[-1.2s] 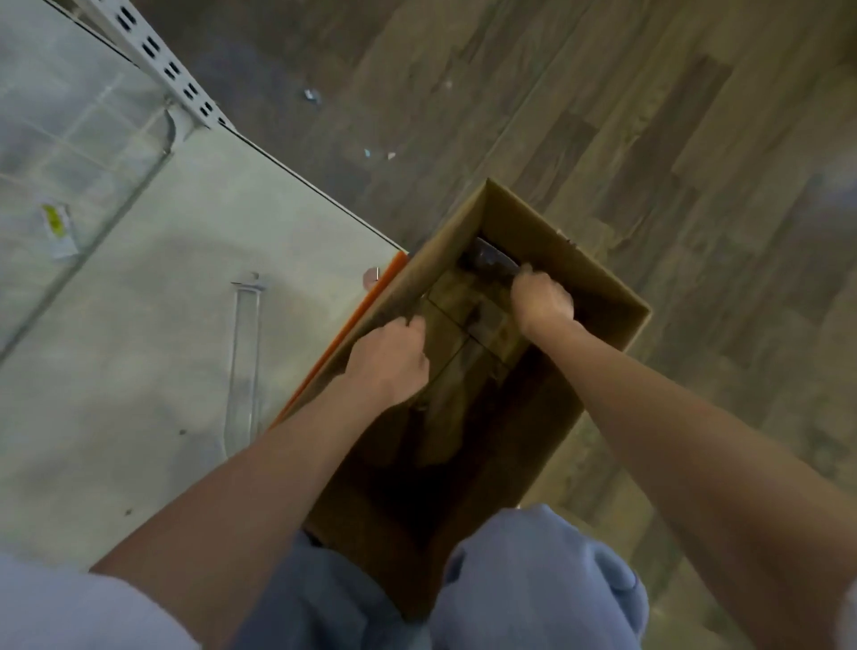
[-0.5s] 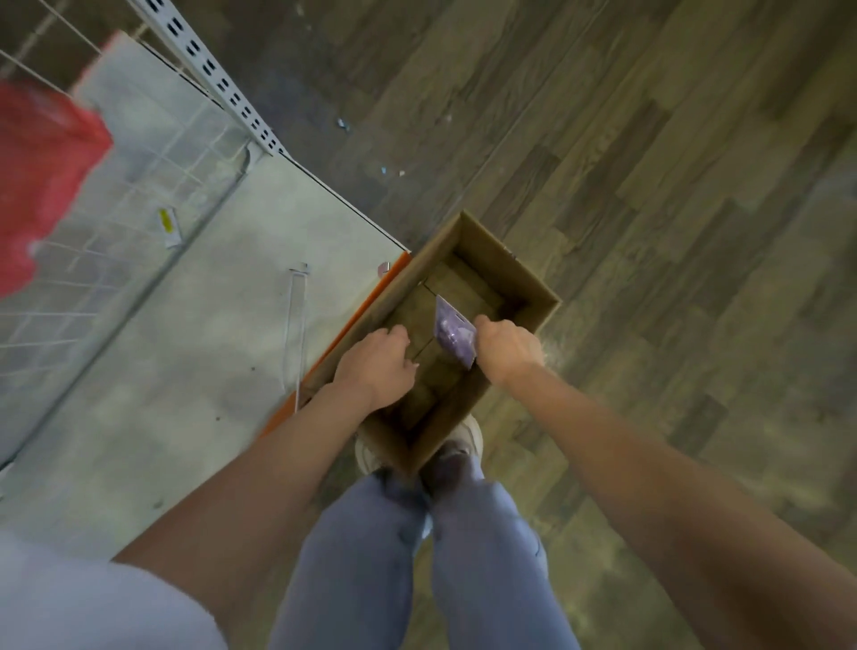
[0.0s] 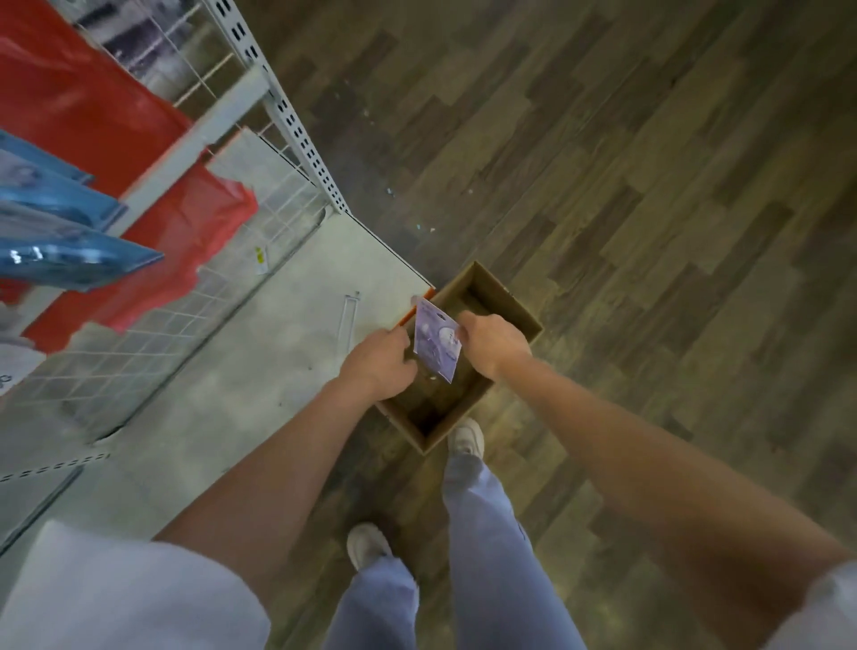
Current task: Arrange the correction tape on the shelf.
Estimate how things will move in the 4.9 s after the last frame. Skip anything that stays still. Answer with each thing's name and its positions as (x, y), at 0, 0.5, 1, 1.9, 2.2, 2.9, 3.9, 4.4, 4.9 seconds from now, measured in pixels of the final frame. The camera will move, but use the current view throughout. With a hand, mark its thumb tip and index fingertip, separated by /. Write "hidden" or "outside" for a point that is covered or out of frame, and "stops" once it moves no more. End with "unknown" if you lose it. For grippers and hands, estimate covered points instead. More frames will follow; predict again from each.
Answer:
purple correction tape pack: (437, 339) (270, 454) outside hidden hidden hidden hidden outside outside
left hand: (412, 354)/(408, 349) (231, 461)/(212, 423) outside unknown
right hand: (464, 331)/(465, 330) (287, 393)/(305, 409) outside unknown

